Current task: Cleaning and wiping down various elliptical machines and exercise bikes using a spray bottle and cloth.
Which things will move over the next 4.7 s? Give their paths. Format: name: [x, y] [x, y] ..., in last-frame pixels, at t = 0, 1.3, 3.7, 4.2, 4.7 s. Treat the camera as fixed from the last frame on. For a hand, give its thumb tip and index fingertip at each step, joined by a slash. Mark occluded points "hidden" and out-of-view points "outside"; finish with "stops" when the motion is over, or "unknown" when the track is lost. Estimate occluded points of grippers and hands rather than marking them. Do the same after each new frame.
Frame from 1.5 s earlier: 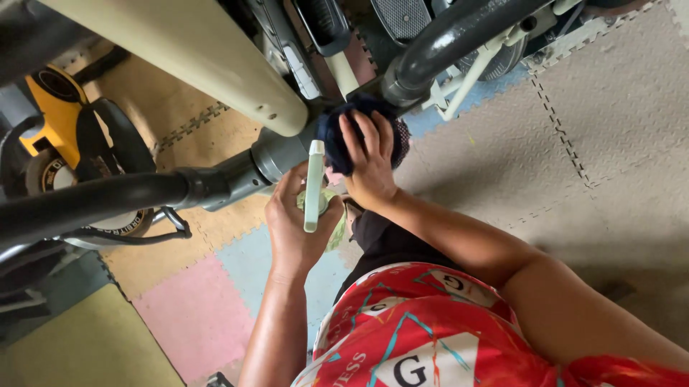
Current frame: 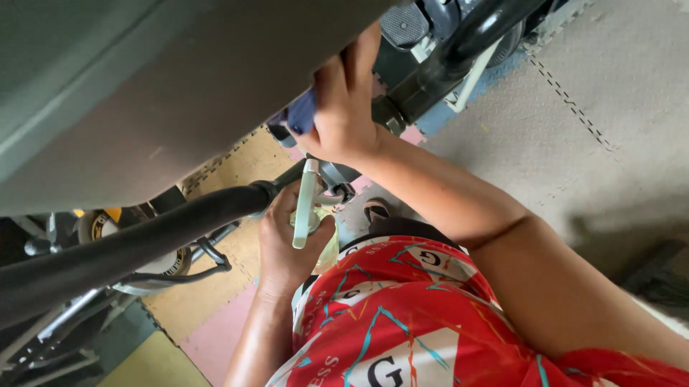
pale green spray bottle: [311, 218] [276, 240] [257, 232] [228, 245] [202, 279]
navy and beige cleaning cloth: [300, 112] [318, 125] hidden hidden [233, 93]
left hand: [329, 220]/[317, 181] [300, 246]/[293, 201] [301, 228]/[257, 167] [267, 247]/[230, 187] [236, 293]/[229, 232]
right hand: [285, 91]/[308, 37] [324, 148]/[302, 127] unknown

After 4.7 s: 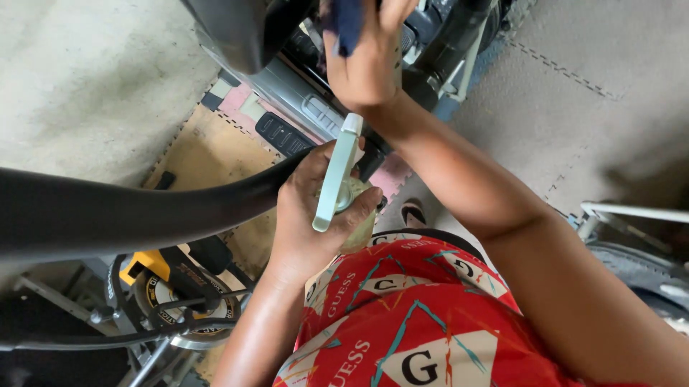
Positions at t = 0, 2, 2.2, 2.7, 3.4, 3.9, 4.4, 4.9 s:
pale green spray bottle: [344, 196] [227, 260] [225, 262] [215, 273] [260, 297] [252, 296] [231, 256] [220, 242]
navy and beige cleaning cloth: [344, 24] [261, 121] [314, 73] [273, 107] [303, 136] [342, 154] [283, 150] [365, 157]
left hand: [380, 198]/[360, 146] [249, 276]/[253, 226] [245, 281]/[250, 227] [241, 283]/[239, 236] [284, 295]/[264, 256] [273, 296]/[256, 258] [251, 259]/[247, 222] [238, 252]/[243, 217]
right hand: [331, 17]/outside [242, 77]/[227, 54] [243, 74]/[254, 48] [266, 139]/[264, 104] [296, 134]/[298, 124] [332, 155]/[338, 133] [259, 145]/[272, 140] [352, 151]/[365, 140]

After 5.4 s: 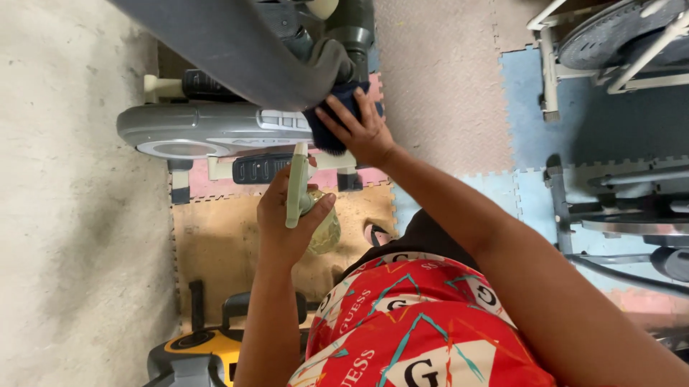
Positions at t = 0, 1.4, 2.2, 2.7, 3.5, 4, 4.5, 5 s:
pale green spray bottle: [309, 204] [393, 137] [418, 132] [412, 149] [343, 191] [300, 237] [307, 214] [260, 199]
navy and beige cleaning cloth: [339, 114] [360, 52] [367, 58] [371, 39] [311, 46] [357, 93] [406, 77] [322, 27]
left hand: [330, 198]/[310, 166] [413, 131]/[388, 104] [434, 122]/[402, 99] [428, 135]/[393, 119] [359, 186]/[330, 159] [319, 232]/[289, 204] [320, 218]/[300, 181] [269, 208]/[252, 170]
right hand: [343, 126]/[325, 105] [356, 71]/[369, 29] [363, 72]/[361, 40] [357, 62]/[366, 16] [313, 26]/[311, 30] [347, 25]/[332, 31] [397, 74]/[397, 35] [340, 10]/[341, 30]

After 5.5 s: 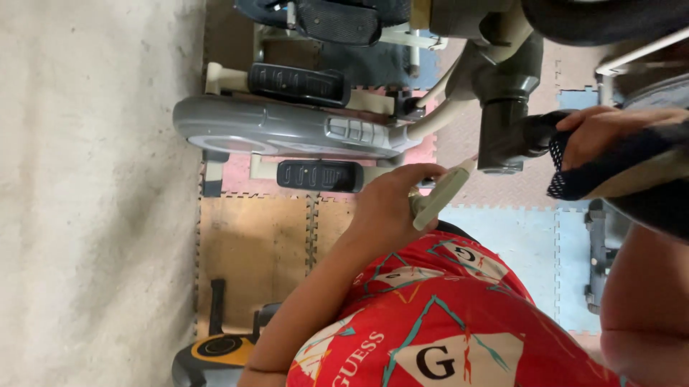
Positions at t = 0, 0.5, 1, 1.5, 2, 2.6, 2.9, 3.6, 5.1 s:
pale green spray bottle: [433, 202] [445, 181] [403, 208] [340, 210] [372, 212] [450, 179] [450, 171] [437, 166] [443, 168]
navy and beige cleaning cloth: [577, 113] [591, 128] [473, 188] [417, 206] [454, 212] [617, 162] [596, 136] [498, 112] [520, 161]
left hand: [436, 220]/[442, 173] [449, 198]/[465, 160] [394, 211]/[419, 191] [347, 210]/[361, 199] [371, 212]/[383, 200] [449, 188]/[468, 160] [449, 181]/[464, 152] [435, 178]/[451, 149] [440, 175]/[463, 150]

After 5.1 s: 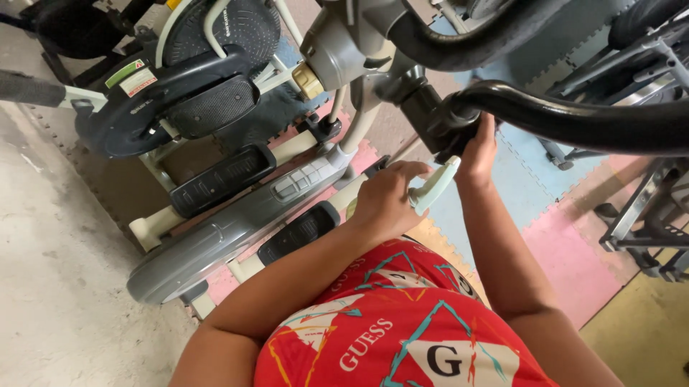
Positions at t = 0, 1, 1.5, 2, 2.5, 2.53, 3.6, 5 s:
pale green spray bottle: [424, 193] [428, 186] [437, 196] [425, 192] [410, 195] [411, 196] [429, 208] [461, 219]
navy and beige cleaning cloth: [463, 134] [519, 76] [536, 89] [494, 89] [672, 207] [675, 203] [539, 123] hidden
left hand: [426, 200]/[428, 169] [430, 202]/[431, 164] [439, 207]/[448, 170] [428, 202]/[435, 169] [421, 205]/[425, 172] [420, 206]/[425, 173] [439, 219]/[450, 183] [475, 240]/[487, 193]
right hand: [480, 111]/[461, 100] [557, 102]/[515, 104] [574, 76]/[514, 99] [517, 113]/[500, 93] [613, 165]/[600, 157] [612, 153]/[607, 151] [516, 126]/[516, 90] outside

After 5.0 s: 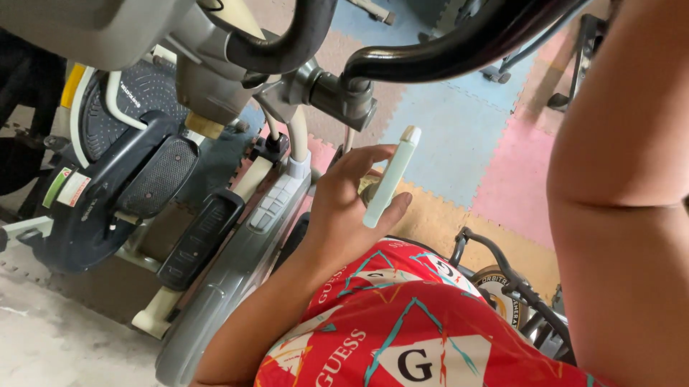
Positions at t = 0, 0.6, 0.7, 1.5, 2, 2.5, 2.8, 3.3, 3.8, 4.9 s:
pale green spray bottle: [384, 185] [354, 184] [340, 181] [206, 215] [223, 223] [269, 234] [276, 240] [274, 213] [276, 162] [269, 172]
navy and beige cleaning cloth: hidden [558, 80] [541, 78] [265, 75] [301, 101] [307, 177] [299, 183] [303, 135] hidden [306, 101]
left hand: [405, 198]/[393, 153] [374, 194]/[359, 154] [363, 192]/[346, 151] [234, 203]/[199, 168] [242, 217]/[217, 186] [277, 240]/[265, 212] [276, 239]/[271, 227] [280, 217]/[269, 193] [287, 167]/[270, 144] [278, 174]/[260, 156]
right hand: [576, 1]/outside [506, 65]/[532, 22] [487, 44]/[584, 27] [241, 86]/[208, 49] [305, 101]/[267, 83] [332, 153]/[305, 146] [322, 166]/[300, 152] [309, 139]/[295, 126] [300, 89]/[296, 70] [304, 103]/[309, 80]

